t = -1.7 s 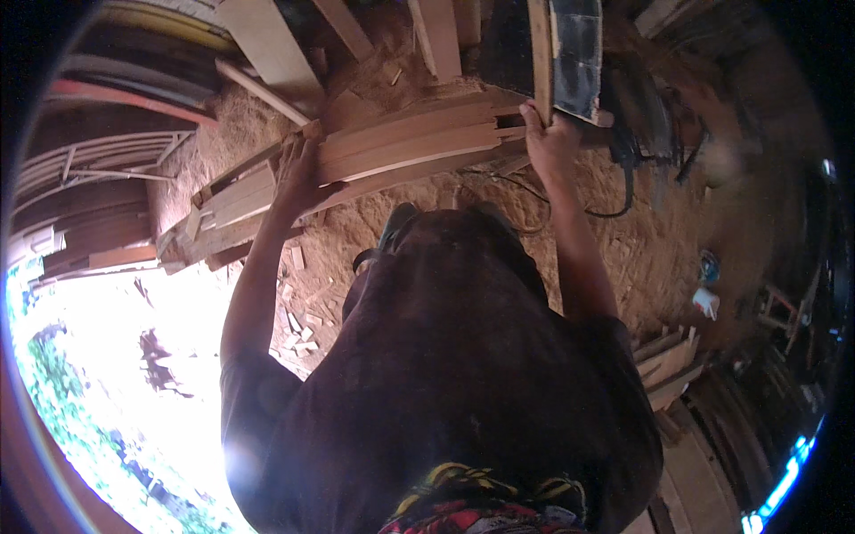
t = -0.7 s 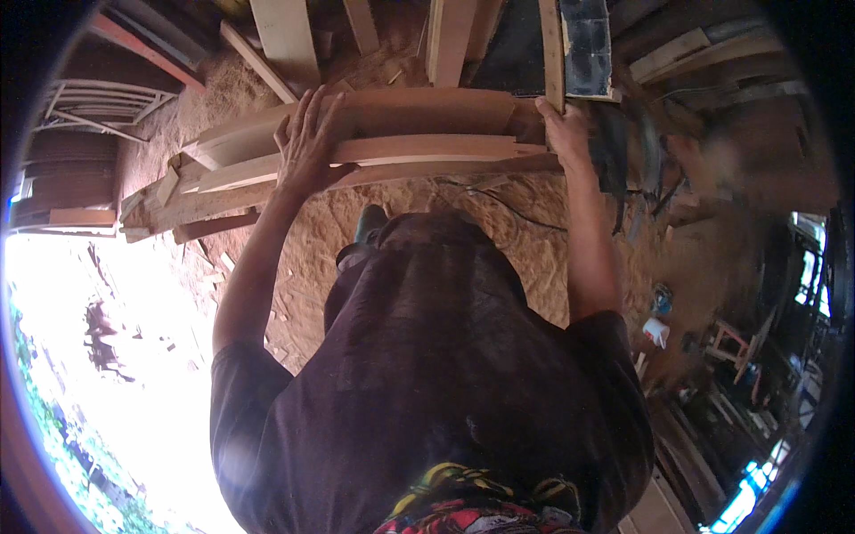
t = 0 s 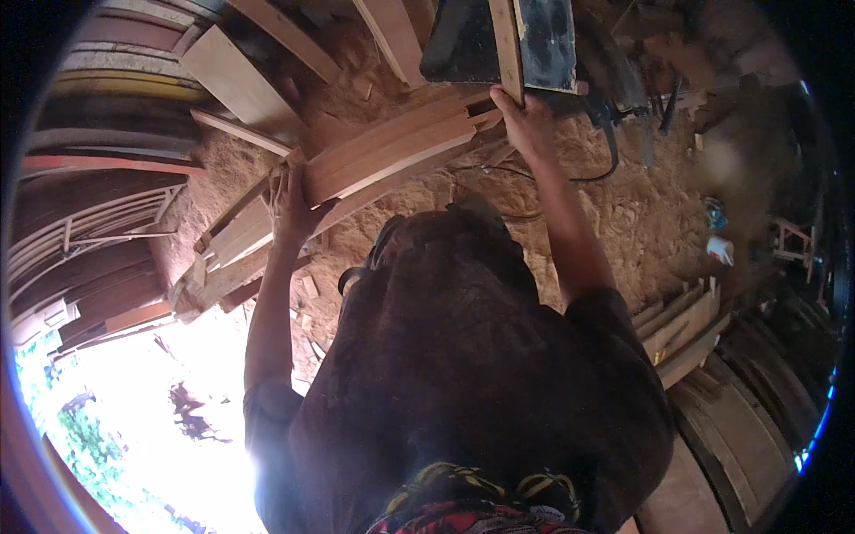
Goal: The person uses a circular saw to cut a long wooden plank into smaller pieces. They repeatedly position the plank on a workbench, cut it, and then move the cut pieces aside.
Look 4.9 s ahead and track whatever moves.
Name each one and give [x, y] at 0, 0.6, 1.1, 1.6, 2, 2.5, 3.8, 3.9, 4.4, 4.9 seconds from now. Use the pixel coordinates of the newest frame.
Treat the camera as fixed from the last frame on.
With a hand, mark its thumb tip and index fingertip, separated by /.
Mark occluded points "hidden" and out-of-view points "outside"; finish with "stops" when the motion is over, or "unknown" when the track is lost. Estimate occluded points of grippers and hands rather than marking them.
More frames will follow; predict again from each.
black saw guide board with wooden handle: [497, 40] [501, 43] [497, 42] [505, 40] [673, 104] [371, 127] [355, 112] [357, 110] [357, 107] [363, 105]
long notched wooden plank: [334, 171] [325, 172] [352, 173] [353, 170] [247, 232] stops
left hand: [334, 199]/[300, 163] [329, 200]/[302, 162] [435, 144]/[460, 99] [435, 141]/[462, 99] [363, 140]/[348, 109] [259, 166]/[273, 169] [271, 188]/[266, 178] stops
right hand: [492, 90]/[496, 94] [481, 98]/[488, 102] [481, 95]/[485, 101] [485, 92]/[491, 96] [607, 106]/[581, 102] [409, 195]/[405, 214] [394, 174]/[391, 186] [395, 171]/[392, 187] stops

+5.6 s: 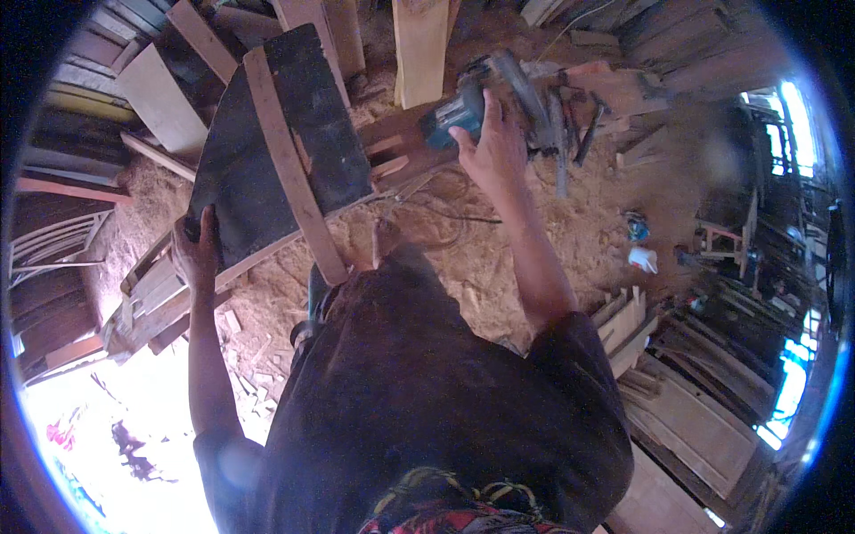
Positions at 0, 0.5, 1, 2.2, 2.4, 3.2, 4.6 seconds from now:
black saw guide board with wooden handle: [277, 147] [282, 156] [281, 157] [269, 149] [269, 147] [268, 175] [275, 160]
teal circular saw: [484, 113] [497, 116] [389, 270] [293, 240] [287, 224] [267, 150] [497, 104]
left hand: [209, 211]/[192, 221] [213, 200]/[189, 209] [221, 194]/[195, 203] [224, 200]/[199, 207] [225, 200]/[200, 209] [225, 203]/[199, 211] [210, 212]/[190, 217]
right hand: [455, 127]/[487, 99] [517, 109]/[524, 108] [434, 265]/[444, 238] [322, 239]/[341, 226] [310, 218]/[330, 205] [264, 124]/[289, 120] [485, 103]/[505, 99]

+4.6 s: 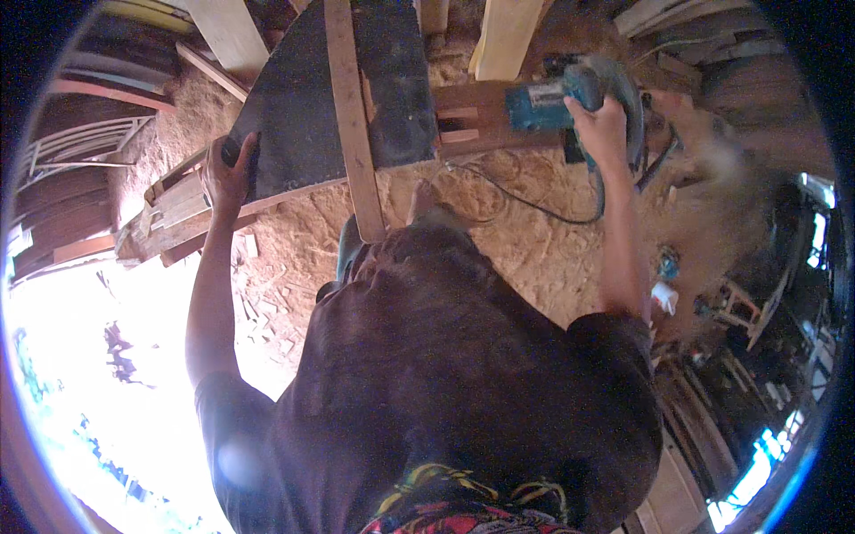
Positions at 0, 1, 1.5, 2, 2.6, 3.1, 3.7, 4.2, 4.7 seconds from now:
black saw guide board with wooden handle: [334, 100] [314, 97] [319, 100] [640, 98] [573, 26] outside [557, 45] [624, 166] [616, 133]
long notched wooden plank: [184, 203] [184, 203] [184, 203] [262, 170] [210, 208] [218, 208] [219, 213] [242, 187] [284, 153]
teal circular saw: [577, 104] [546, 115] stops
left hand: [254, 139]/[232, 140] [238, 151]/[237, 150] [264, 139]/[239, 129] [281, 181]/[264, 127] [229, 217]/[203, 233] [234, 181]/[198, 225] [227, 237]/[199, 203] [251, 211]/[233, 156] [304, 175]/[284, 127]
right hand: [566, 99]/[586, 101] [529, 117]/[545, 101] [349, 174]/[348, 184] [580, 259]/[577, 237] [565, 153]/[553, 155] [547, 102]/[533, 105] [539, 156]/[530, 157] [551, 237]/[538, 241] [497, 136]/[489, 123]

